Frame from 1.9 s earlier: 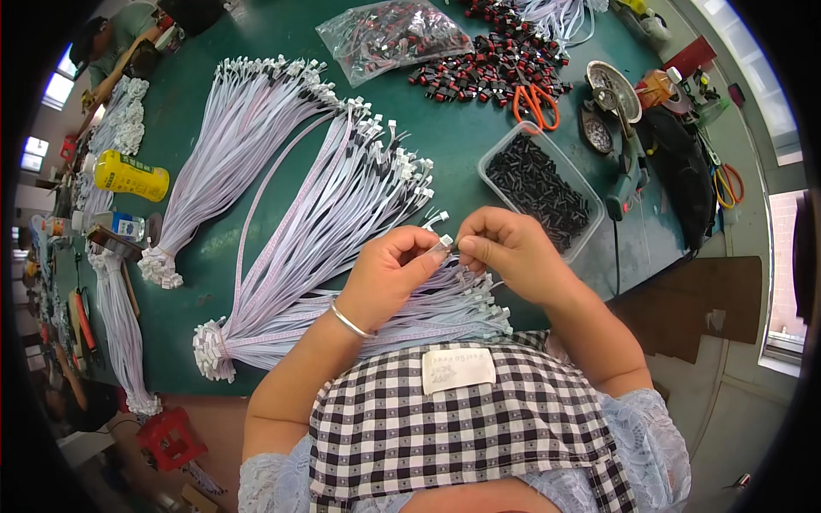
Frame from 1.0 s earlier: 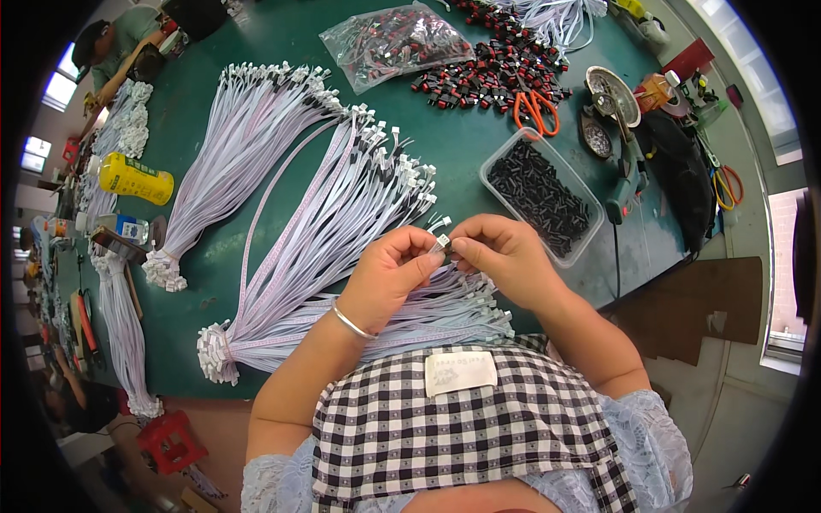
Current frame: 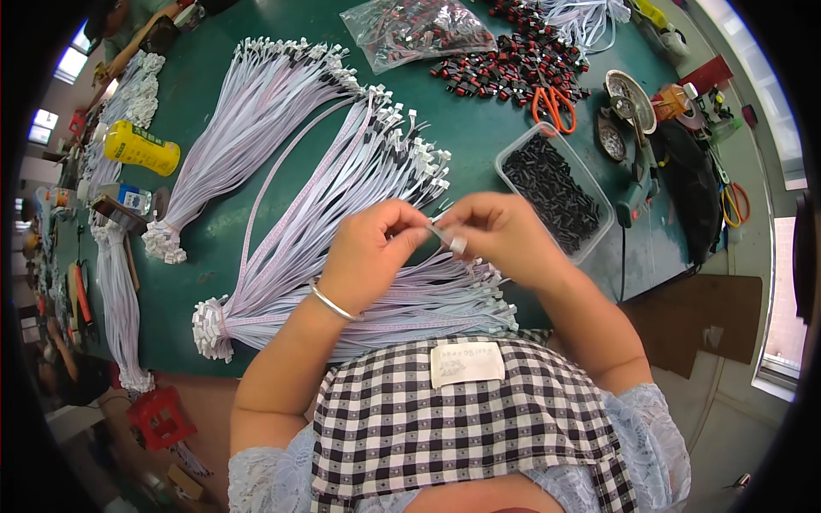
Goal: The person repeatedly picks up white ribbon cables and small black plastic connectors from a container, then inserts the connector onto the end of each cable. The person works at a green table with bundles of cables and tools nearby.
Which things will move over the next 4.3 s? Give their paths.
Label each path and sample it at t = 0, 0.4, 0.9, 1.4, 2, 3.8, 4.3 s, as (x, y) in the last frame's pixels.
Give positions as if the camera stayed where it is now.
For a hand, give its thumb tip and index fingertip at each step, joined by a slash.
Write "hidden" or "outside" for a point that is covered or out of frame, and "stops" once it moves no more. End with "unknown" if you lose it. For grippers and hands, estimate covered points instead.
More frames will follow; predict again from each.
white ribbon cable: (439, 233) (437, 191) hidden hidden hidden hidden hidden
small black sleeve: hidden hidden hidden hidden (494, 238) (459, 234) (459, 237)
left hand: (423, 234)/(423, 227) (422, 192)/(409, 189) (439, 235)/(440, 230) (457, 237)/(453, 240) (452, 244)/(455, 237) (445, 240)/(444, 232) (445, 241)/(443, 231)
right hand: (448, 231)/(442, 224) (513, 208)/(514, 199) (556, 212)/(558, 203) (566, 202)/(577, 198) (500, 243)/(493, 231) (469, 242)/(463, 235) (468, 243)/(463, 237)

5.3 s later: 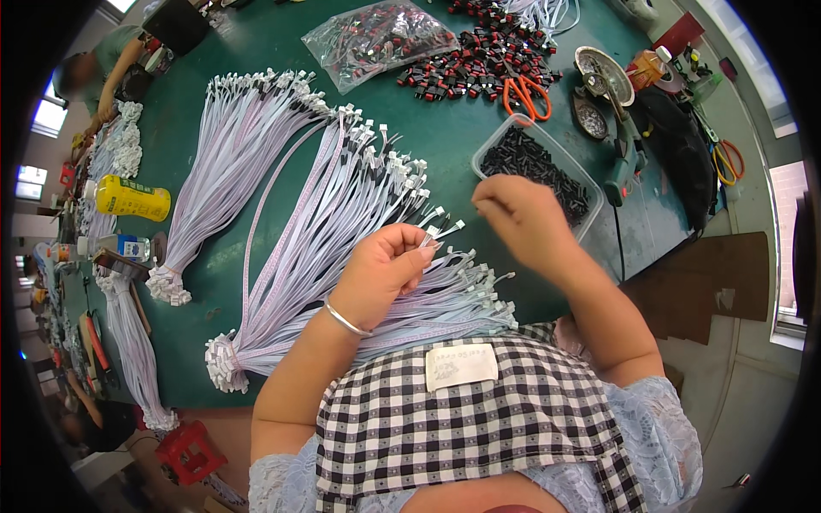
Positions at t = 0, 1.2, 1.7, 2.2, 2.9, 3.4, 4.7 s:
white ribbon cable: (427, 240) (422, 235) (421, 233) (428, 243) (425, 233) (427, 243) (388, 183)
left hand: (430, 250)/(433, 243) (426, 239)/(432, 245) (425, 237)/(431, 241) (430, 265)/(433, 243) (420, 247)/(413, 228) (422, 255)/(416, 231) (383, 192)/(380, 183)
right hand: (480, 209)/(479, 199) (451, 246)/(448, 233) (453, 246)/(450, 235) (455, 246)/(451, 237) (449, 225)/(442, 215) (436, 245)/(436, 229) (434, 170)/(426, 153)

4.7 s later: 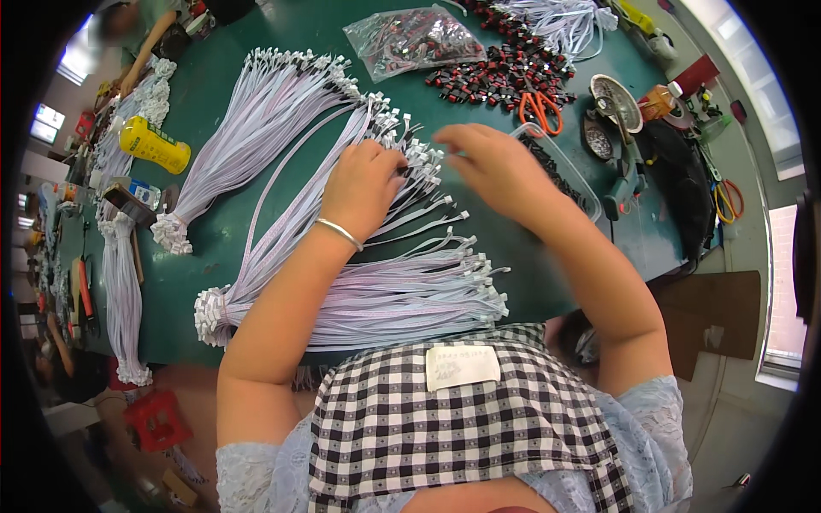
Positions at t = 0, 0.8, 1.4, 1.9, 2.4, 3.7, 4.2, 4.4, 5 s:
white ribbon cable: hidden hidden (438, 239) (449, 238) (445, 228) (435, 222) stops
small black sleeve: hidden hidden hidden (536, 196) (499, 209) (465, 209) (453, 232) stops
left hand: (400, 174)/(398, 165) (418, 214)/(423, 209) (424, 247)/(427, 236) (439, 245)/(442, 244) (442, 234)/(447, 233) (440, 228)/(437, 229) stops
right hand: (451, 159)/(446, 144) (547, 207)/(547, 198) (541, 204)/(547, 196) (539, 202)/(545, 201) (504, 216)/(508, 212) (469, 216)/(466, 206) (459, 232)/(461, 225) stops

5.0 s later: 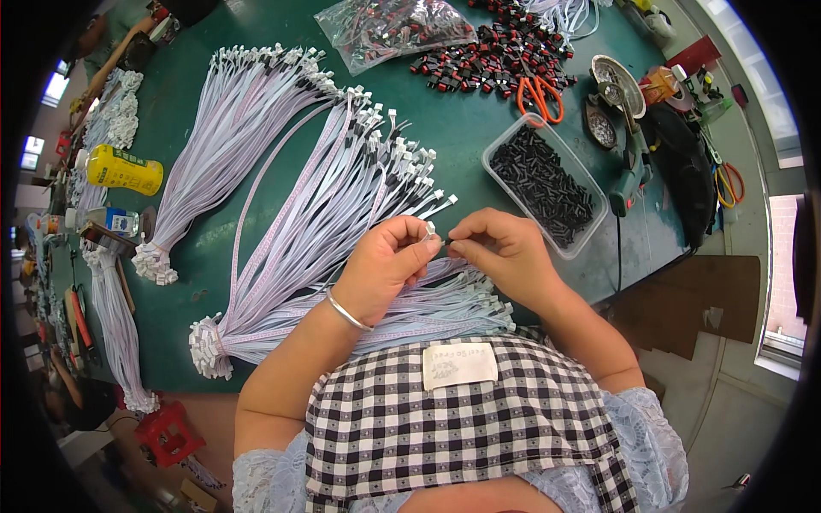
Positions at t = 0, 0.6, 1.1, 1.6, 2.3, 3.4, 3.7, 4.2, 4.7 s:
white ribbon cable: (428, 235) (440, 251) (380, 172) hidden hidden hidden hidden hidden hidden
left hand: (437, 240)/(433, 241) (422, 262)/(425, 227) (368, 179)/(369, 168) (438, 275)/(435, 261) (422, 249)/(418, 242) (422, 246)/(428, 241) (422, 247)/(429, 242) (423, 247)/(428, 241) (426, 253)/(426, 244)
right hand: (453, 247)/(453, 237) (450, 257)/(449, 249) (496, 181)/(489, 151) (544, 193)/(546, 185) (555, 189)/(553, 181) (454, 234)/(452, 224) (451, 235)/(450, 225) (455, 236)/(453, 228) (448, 241)/(445, 227)

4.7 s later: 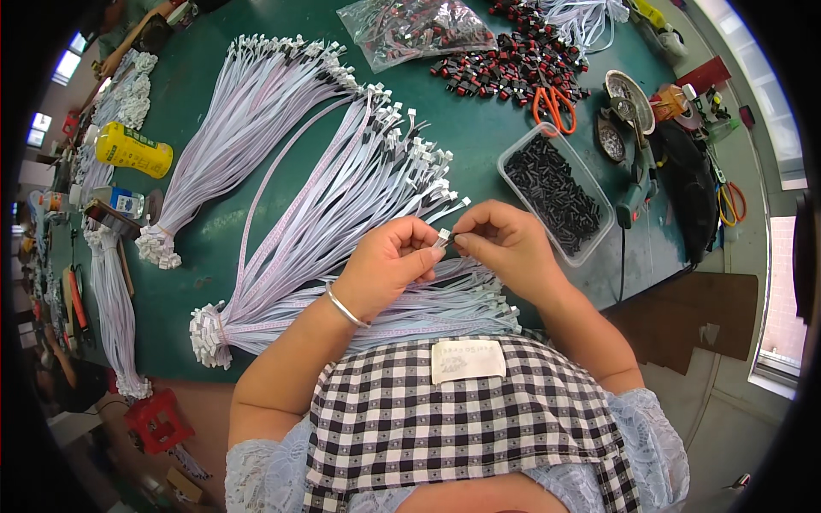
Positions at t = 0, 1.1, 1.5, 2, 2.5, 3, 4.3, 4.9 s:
white ribbon cable: (439, 242) (435, 246) (391, 181) hidden hidden hidden hidden hidden
small black sleeve: (453, 237) (434, 257) hidden hidden hidden hidden hidden hidden
small black sleeve: hidden hidden hidden hidden hidden hidden (544, 221) (508, 237)
left hand: (438, 253)/(438, 244) (419, 263)/(419, 237) (383, 187)/(382, 181) (362, 251)/(364, 234) (342, 284)/(349, 276) (388, 284)/(399, 273) (456, 268)/(455, 258) (451, 271)/(449, 268)
right hand: (460, 242)/(457, 229) (442, 254)/(437, 201) (471, 187)/(467, 133) (574, 224)/(565, 207) (574, 222)/(566, 215) (579, 204)/(582, 197) (551, 224)/(551, 218) (487, 272)/(484, 260)

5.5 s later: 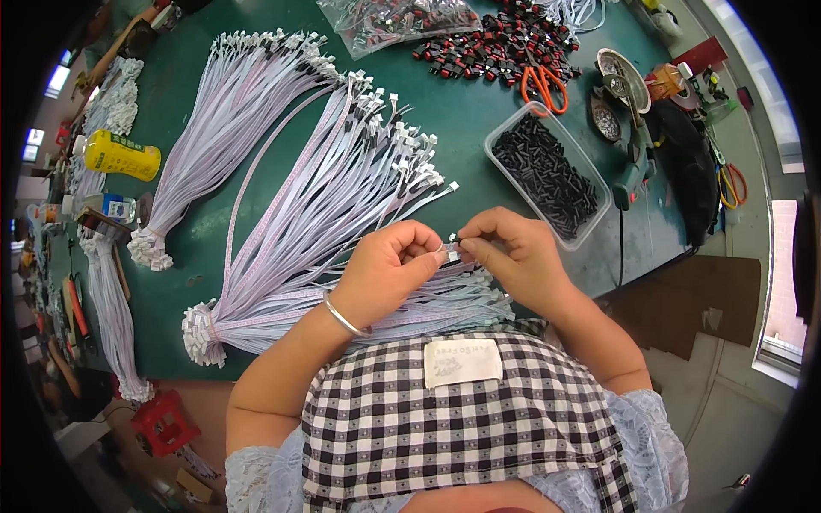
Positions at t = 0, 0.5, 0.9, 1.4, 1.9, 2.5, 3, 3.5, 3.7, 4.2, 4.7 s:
white ribbon cable: (446, 254) (446, 256) (448, 255) (450, 257) (447, 257) (433, 270) (385, 155) hidden hidden hidden hidden
small black sleeve: (458, 241) (453, 246) (453, 244) (451, 250) (448, 257) (436, 272) hidden hidden hidden hidden hidden
left hand: (442, 257)/(438, 253) (441, 262)/(439, 253) (441, 263)/(438, 254) (440, 263)/(439, 256) (445, 272)/(440, 239) (419, 273)/(434, 236) (379, 163)/(381, 142) (430, 242)/(425, 229) (437, 249)/(436, 236) (430, 256)/(431, 245) (426, 252)/(431, 243)
right hand: (465, 245)/(464, 237) (462, 250)/(462, 239) (460, 249)/(461, 241) (460, 250)/(457, 245) (459, 258)/(454, 250) (450, 271)/(450, 263) (451, 166)/(454, 138) (558, 189)/(557, 178) (556, 191)/(556, 183) (560, 180)/(560, 172) (471, 230)/(465, 222)

